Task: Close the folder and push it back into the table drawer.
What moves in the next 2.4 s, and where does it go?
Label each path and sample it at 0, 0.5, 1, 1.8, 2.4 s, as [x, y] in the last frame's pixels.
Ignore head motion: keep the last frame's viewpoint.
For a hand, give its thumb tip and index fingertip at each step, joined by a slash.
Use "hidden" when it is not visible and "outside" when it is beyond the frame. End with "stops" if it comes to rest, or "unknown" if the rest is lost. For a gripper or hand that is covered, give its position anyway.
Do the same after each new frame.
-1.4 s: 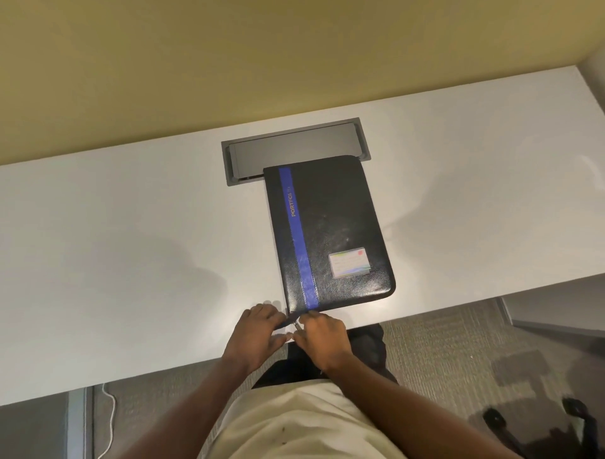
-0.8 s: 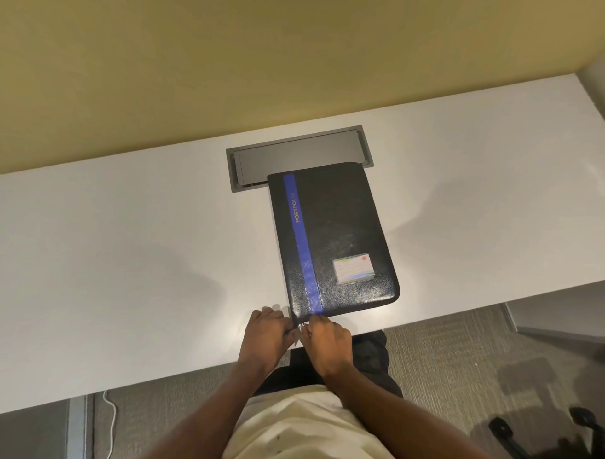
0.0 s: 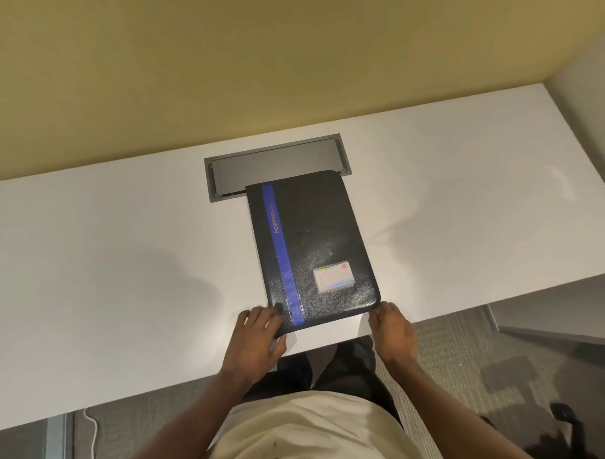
left hand: [283, 340]/[281, 323] [355, 318]/[344, 261] [352, 321]/[343, 265] [350, 309]/[344, 267] [318, 185]/[304, 163]
right hand: [375, 311]/[378, 319] [377, 311]/[376, 314] [386, 281]/[388, 284] [363, 216]/[368, 218] [364, 220]/[360, 220]

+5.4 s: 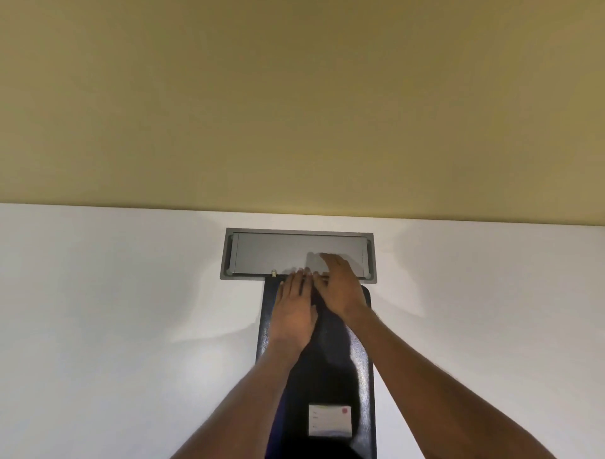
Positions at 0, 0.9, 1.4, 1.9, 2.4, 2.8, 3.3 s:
black portfolio folder with blue stripe: [317, 367] [316, 372] [292, 355] [257, 317] [254, 318] [253, 322] [255, 328]
left hand: [313, 303]/[305, 274] [278, 375]/[264, 358] [247, 347]/[248, 344] [215, 306]/[214, 302] [216, 311]/[210, 304] [220, 336]/[208, 328] [218, 346]/[203, 331]
right hand: [316, 274]/[322, 253] [353, 385]/[372, 366] [329, 362]/[346, 348] [292, 319]/[305, 311] [289, 320]/[305, 310] [283, 342]/[300, 325] [279, 368]/[303, 339]

